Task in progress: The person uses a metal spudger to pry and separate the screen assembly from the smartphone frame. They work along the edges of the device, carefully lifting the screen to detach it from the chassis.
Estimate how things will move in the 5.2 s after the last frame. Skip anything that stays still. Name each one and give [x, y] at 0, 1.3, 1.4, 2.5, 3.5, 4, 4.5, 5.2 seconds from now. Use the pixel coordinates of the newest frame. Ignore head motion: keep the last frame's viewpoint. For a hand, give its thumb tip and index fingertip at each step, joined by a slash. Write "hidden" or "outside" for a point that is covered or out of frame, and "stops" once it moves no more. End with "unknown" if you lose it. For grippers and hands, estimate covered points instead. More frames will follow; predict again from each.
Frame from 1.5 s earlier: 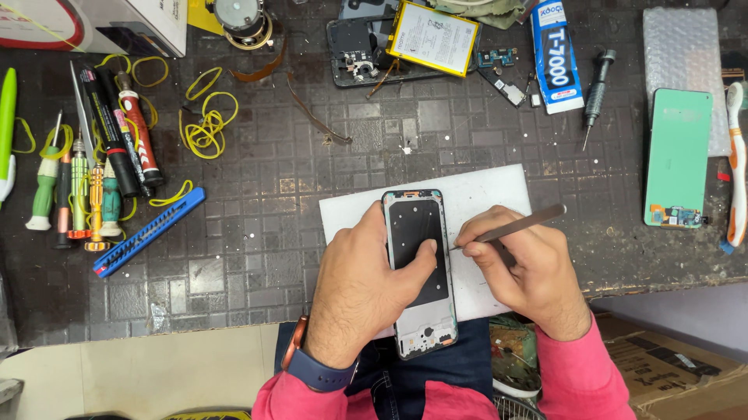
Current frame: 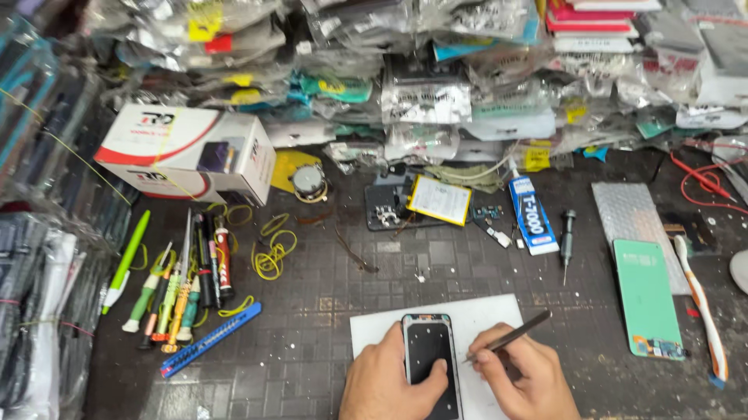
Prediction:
smartphone frame: [431, 373] [435, 341] [435, 339] [432, 339] [441, 334] [458, 333] [460, 331] [450, 323]
metal spudger (tweezer-like tool): [508, 337] [514, 316] [514, 314] [515, 312] [518, 312] [519, 308] [520, 308] [542, 302]
left hand: [440, 365]/[423, 322] [440, 352]/[421, 305] [439, 349]/[421, 303] [439, 351]/[424, 306] [430, 346]/[400, 279] [442, 364]/[432, 311] [441, 361]/[438, 310] [422, 347]/[419, 315]
right hand: [482, 352]/[479, 350] [485, 329]/[486, 325] [485, 328]/[486, 324] [494, 321]/[487, 323] [499, 321]/[487, 328] [503, 320]/[490, 325] [504, 321]/[491, 326] [524, 315]/[503, 319]

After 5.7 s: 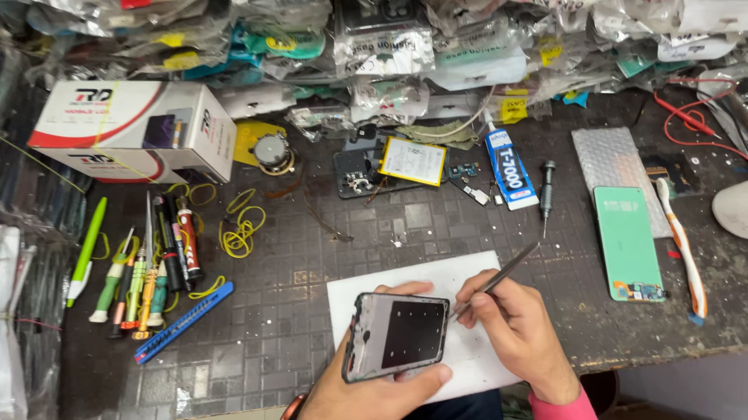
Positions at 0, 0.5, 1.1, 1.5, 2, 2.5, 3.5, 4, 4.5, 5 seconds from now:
smartphone frame: [397, 336] [371, 334] [368, 336] [365, 340] [366, 333] stops
metal spudger (tweezer-like tool): [494, 280] [492, 293] [484, 298] [475, 308] [476, 302] [477, 293] [479, 287] stops
left hand: [438, 373]/[422, 293] [415, 358]/[378, 300] [406, 352]/[378, 303] [402, 344]/[370, 297] [401, 344]/[371, 294] [401, 342]/[372, 293] stops
right hand: [474, 294]/[463, 300] [469, 302]/[462, 300] [458, 310]/[456, 308] [452, 316]/[455, 316] [449, 315]/[450, 315] [453, 306]/[451, 303] stops

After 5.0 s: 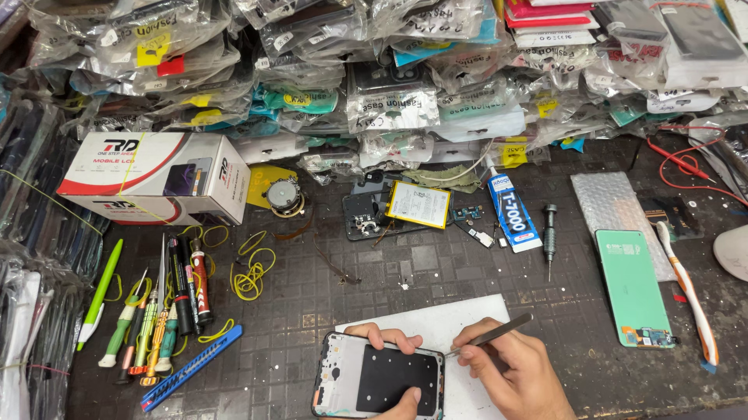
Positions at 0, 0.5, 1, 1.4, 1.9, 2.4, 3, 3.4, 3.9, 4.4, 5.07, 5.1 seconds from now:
smartphone frame: [379, 378] [378, 379] [379, 379] [379, 377] [379, 377] [388, 386] [387, 391] [384, 389] [382, 394] [384, 392] stops
metal spudger (tweezer-like tool): [490, 335] [490, 336] [490, 334] [490, 335] [503, 336] [548, 385] [511, 402] [506, 398] [507, 402] [510, 404] hidden hidden
left hand: [414, 386]/[386, 335] [414, 387]/[384, 336] [413, 389]/[385, 337] [412, 388]/[384, 341] [420, 395]/[385, 342] [433, 412]/[386, 353] [434, 414]/[390, 358] [429, 411]/[387, 359] [429, 412]/[384, 362] [432, 413]/[385, 361] stops
right hand: [465, 349]/[461, 344] [465, 350]/[462, 344] [466, 350]/[463, 344] [467, 350]/[464, 344] [471, 347]/[470, 347] [495, 362]/[503, 353] [482, 403]/[489, 395] [470, 395]/[479, 386] [469, 395]/[475, 391] [468, 394]/[477, 387] outside outside

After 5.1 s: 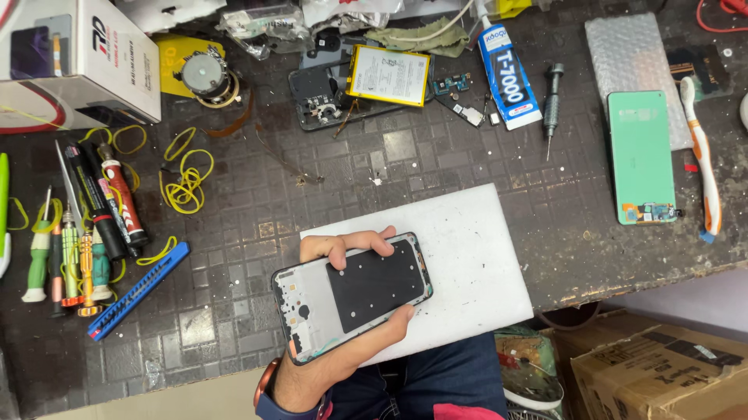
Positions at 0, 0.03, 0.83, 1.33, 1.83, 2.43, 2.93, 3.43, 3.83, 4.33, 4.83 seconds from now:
metal spudger (tweezer-like tool): hidden hidden hidden hidden hidden [528, 238] [505, 261] [503, 259] [501, 259] [499, 264] [491, 271]
right hand: [610, 378]/[596, 374] [612, 377]/[598, 373] [624, 345]/[605, 338] [616, 348]/[594, 340] [586, 316]/[566, 309] [504, 253]/[505, 230] [477, 262]/[494, 248] [474, 255]/[494, 246] [469, 253]/[495, 246] [468, 255]/[490, 249] [456, 260]/[478, 255]

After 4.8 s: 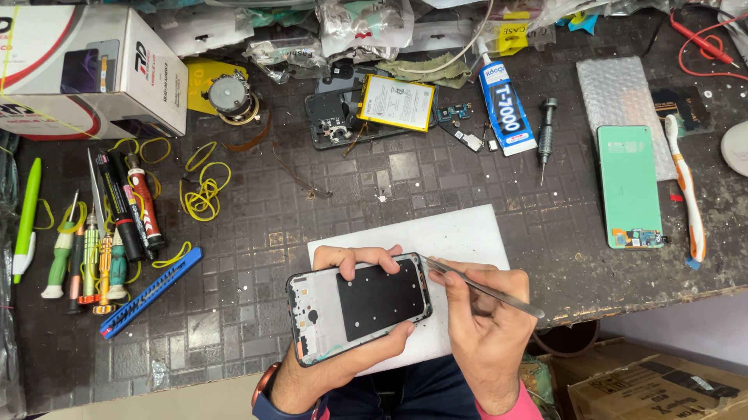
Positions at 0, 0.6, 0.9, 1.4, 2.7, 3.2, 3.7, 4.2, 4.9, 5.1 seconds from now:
smartphone frame: [359, 308] [357, 308] [356, 308] [355, 310] [355, 284] [361, 271] stops
metal spudger (tweezer-like tool): [485, 288] [482, 284] [481, 283] [477, 285] [520, 260] [486, 259] [486, 263] [486, 264] [481, 280] [479, 283]
left hand: [409, 329]/[359, 276] [409, 330]/[357, 275] [408, 330]/[357, 276] [407, 331]/[356, 276] [376, 286]/[372, 244] [384, 272]/[371, 256] [388, 275]/[377, 260] stops
right hand: [452, 276]/[473, 273] [450, 272]/[471, 268] [449, 274]/[470, 270] [446, 275]/[463, 270] [479, 263]/[481, 253] [465, 271]/[461, 262] [460, 275]/[463, 273] [459, 277]/[463, 274] [449, 287]/[454, 283] [450, 288]/[454, 282]

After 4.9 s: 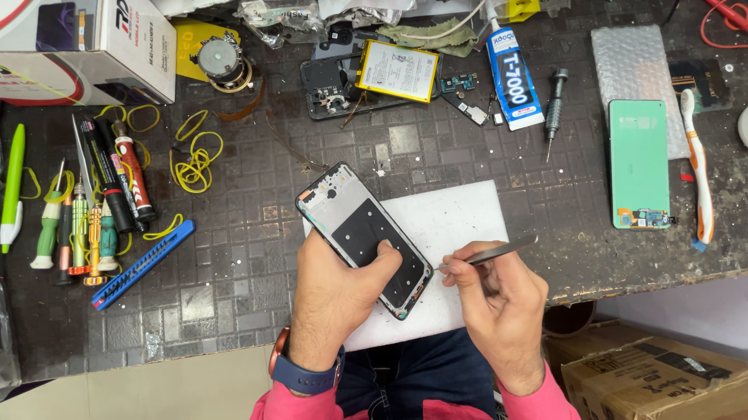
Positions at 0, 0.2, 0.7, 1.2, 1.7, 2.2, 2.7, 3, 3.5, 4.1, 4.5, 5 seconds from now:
smartphone frame: [363, 240] [365, 238] [368, 238] [368, 237] [373, 235] [376, 232] [376, 233] [375, 230] [397, 231] stops
metal spudger (tweezer-like tool): [487, 253] [485, 257] [482, 260] [468, 241] [479, 228] [486, 228] [485, 231] [485, 232] [503, 234] [494, 247] stops
left hand: [388, 246]/[380, 234] [388, 246]/[378, 233] [391, 241]/[377, 225] [389, 238]/[367, 214] [389, 233]/[368, 196] [391, 233]/[369, 199] [389, 236]/[368, 199] [389, 230]/[373, 200] [400, 231]/[400, 208] [402, 229]/[398, 203] [403, 223]/[394, 209] [404, 226]/[394, 214]
right hand: [453, 260]/[459, 256] [454, 261]/[458, 255] [452, 262]/[457, 257] [447, 255]/[449, 257] [453, 240]/[453, 243] [457, 233]/[456, 242] [456, 236]/[456, 242] [457, 238]/[456, 242] [480, 239]/[473, 240] [457, 263]/[460, 244] [474, 259]/[470, 244] [464, 264]/[465, 263]

